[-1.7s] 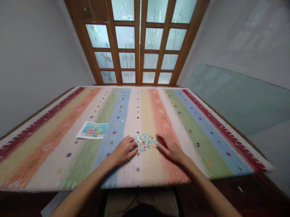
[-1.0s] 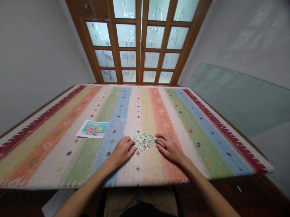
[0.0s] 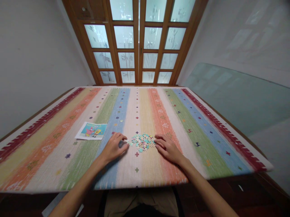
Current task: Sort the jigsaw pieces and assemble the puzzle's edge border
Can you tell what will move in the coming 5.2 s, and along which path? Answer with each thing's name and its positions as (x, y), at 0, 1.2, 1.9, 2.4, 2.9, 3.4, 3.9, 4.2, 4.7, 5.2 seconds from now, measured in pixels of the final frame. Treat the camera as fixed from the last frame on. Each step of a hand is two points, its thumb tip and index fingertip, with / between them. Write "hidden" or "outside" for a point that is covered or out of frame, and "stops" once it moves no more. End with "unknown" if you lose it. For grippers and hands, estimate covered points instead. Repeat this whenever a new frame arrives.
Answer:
dark and white jigsaw piece: (126, 141) (117, 118) stops
pale turquoise jigsaw piece: hidden hidden hidden hidden (132, 146) (131, 147) (123, 135) (113, 122) stops
left hand: (127, 144)/(127, 142) (115, 121)/(117, 122) (131, 146)/(129, 148) (132, 147)/(128, 147) (131, 148)/(133, 147) (129, 149)/(130, 147) (121, 137)/(122, 136) (113, 123)/(112, 123) (112, 122)/(113, 122) (132, 145)/(135, 144)

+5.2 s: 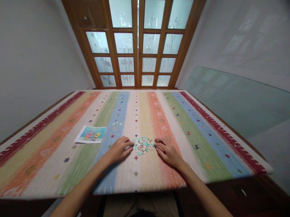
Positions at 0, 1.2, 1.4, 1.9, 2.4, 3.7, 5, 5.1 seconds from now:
light blue jigsaw piece: hidden (133, 145) (132, 145) (118, 128) (112, 122) stops
left hand: (132, 148)/(134, 147) (133, 146)/(132, 148) (132, 146)/(132, 148) (117, 131)/(117, 131) (111, 122)/(111, 123) (127, 141)/(131, 142) (127, 142)/(128, 142) (127, 142)/(127, 142)

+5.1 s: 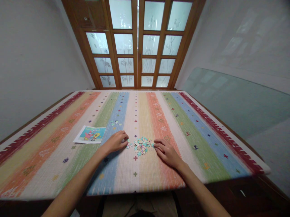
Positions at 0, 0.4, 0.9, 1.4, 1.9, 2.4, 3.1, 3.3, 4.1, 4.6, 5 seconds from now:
blue patterned jigsaw piece: (127, 140) (124, 135) (120, 119) stops
turquoise jigsaw piece: hidden hidden hidden hidden hidden hidden hidden hidden (141, 155) (143, 159) (144, 161)
left hand: (126, 142)/(126, 142) (123, 136)/(123, 136) (120, 121)/(120, 121) (118, 118)/(119, 120) (126, 130)/(128, 130) (133, 146)/(132, 147) (127, 138)/(127, 140) (129, 140)/(130, 140) (131, 154)/(134, 151) (132, 158)/(132, 155) (129, 157)/(129, 157)
right hand: (157, 148)/(153, 148) (157, 148)/(153, 148) (157, 148)/(153, 148) (157, 148)/(153, 148) (157, 148)/(153, 148) (157, 148)/(153, 148) (157, 148)/(153, 148) (157, 148)/(153, 148) (144, 157)/(140, 157) (145, 161)/(143, 161) (146, 161)/(144, 162)

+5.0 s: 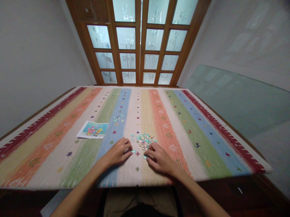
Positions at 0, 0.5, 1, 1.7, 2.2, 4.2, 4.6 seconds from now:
turquoise jigsaw piece: (134, 151) (131, 148) (111, 117) stops
turquoise jigsaw piece: (145, 157) (148, 158) (148, 157) (148, 158) (150, 155) (116, 115) hidden
left hand: (131, 152)/(131, 153) (129, 149)/(128, 149) (111, 118)/(110, 119) (105, 116)/(107, 117) (146, 159)/(147, 151) (115, 115)/(118, 116) (122, 126)/(126, 126)
right hand: (148, 157)/(145, 157) (151, 159)/(150, 159) (151, 159)/(150, 159) (151, 159)/(148, 159) (153, 157)/(150, 155) (155, 154)/(152, 155) (153, 152)/(148, 151)

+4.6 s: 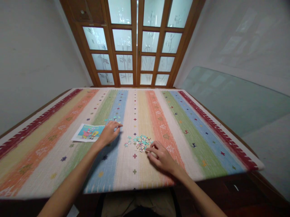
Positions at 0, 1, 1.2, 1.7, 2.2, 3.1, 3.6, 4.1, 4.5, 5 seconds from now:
teal patterned jigsaw piece: hidden hidden hidden hidden (133, 150) (131, 152) (112, 120) (110, 116) stops
left hand: (119, 128)/(123, 128) (138, 156)/(139, 155) (134, 153)/(135, 156) (131, 151)/(133, 151) (133, 153)/(132, 151) (130, 154)/(129, 154) (112, 122)/(111, 121) (110, 117)/(109, 118) (109, 117)/(110, 118) (141, 154)/(143, 148)
right hand: (150, 153)/(146, 153) (143, 155)/(143, 157) (143, 154)/(143, 157) (141, 151)/(140, 153) (145, 152)/(144, 150) (146, 152)/(145, 153) (146, 151)/(145, 154) (147, 150)/(145, 153) stops

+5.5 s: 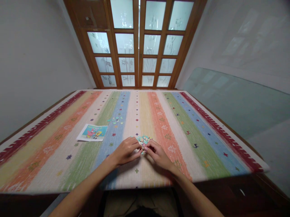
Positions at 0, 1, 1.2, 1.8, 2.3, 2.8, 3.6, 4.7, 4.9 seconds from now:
multicolored jigsaw piece: (142, 149) (111, 117) (111, 117) hidden hidden hidden hidden hidden hidden
yellow jigsaw piece: hidden hidden hidden hidden (152, 151) (149, 153) (148, 151) (147, 148) (150, 146)
left hand: (141, 150)/(141, 152) (111, 117)/(110, 117) (110, 117)/(110, 118) (111, 116)/(112, 116) (145, 157)/(147, 156) (146, 154)/(148, 154) (146, 151)/(147, 150) (146, 153)/(149, 144) (145, 151)/(148, 144)
right hand: (145, 148)/(145, 152) (153, 150)/(151, 152) (153, 150)/(151, 153) (154, 153)/(152, 154) (155, 152)/(154, 154) (152, 155)/(151, 156) (149, 152)/(149, 152) (148, 149)/(149, 149) (150, 147)/(149, 149)

